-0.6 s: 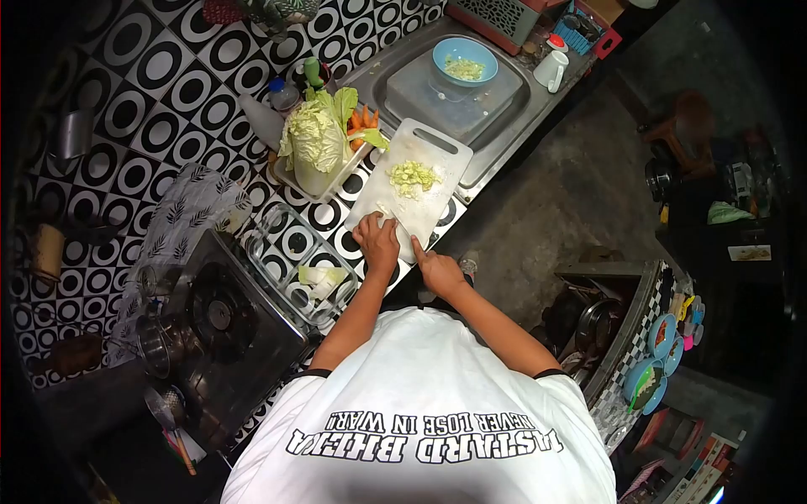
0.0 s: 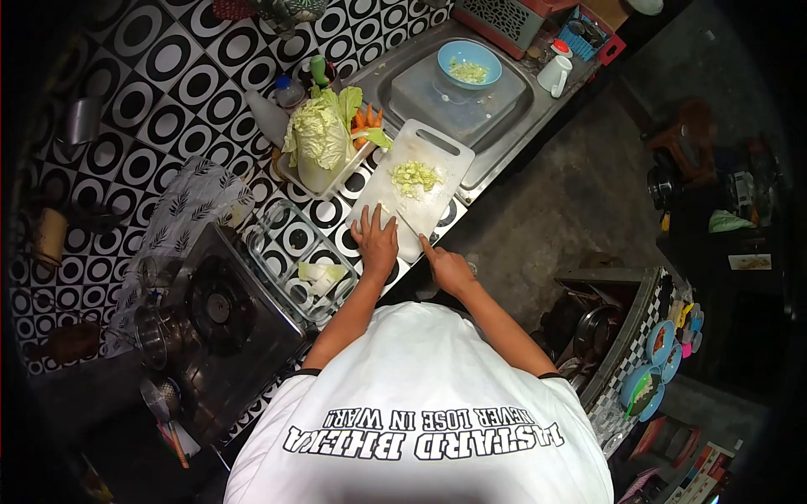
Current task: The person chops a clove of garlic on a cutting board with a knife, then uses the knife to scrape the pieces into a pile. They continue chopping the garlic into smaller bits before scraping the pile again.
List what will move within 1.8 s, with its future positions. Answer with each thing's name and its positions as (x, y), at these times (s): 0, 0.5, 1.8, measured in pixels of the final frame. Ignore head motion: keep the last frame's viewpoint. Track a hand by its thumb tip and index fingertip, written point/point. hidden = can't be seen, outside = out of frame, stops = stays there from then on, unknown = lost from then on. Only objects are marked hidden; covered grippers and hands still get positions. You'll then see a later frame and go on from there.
right hand: (437, 265)/(422, 235) (432, 268)/(421, 237) (424, 278)/(415, 245)

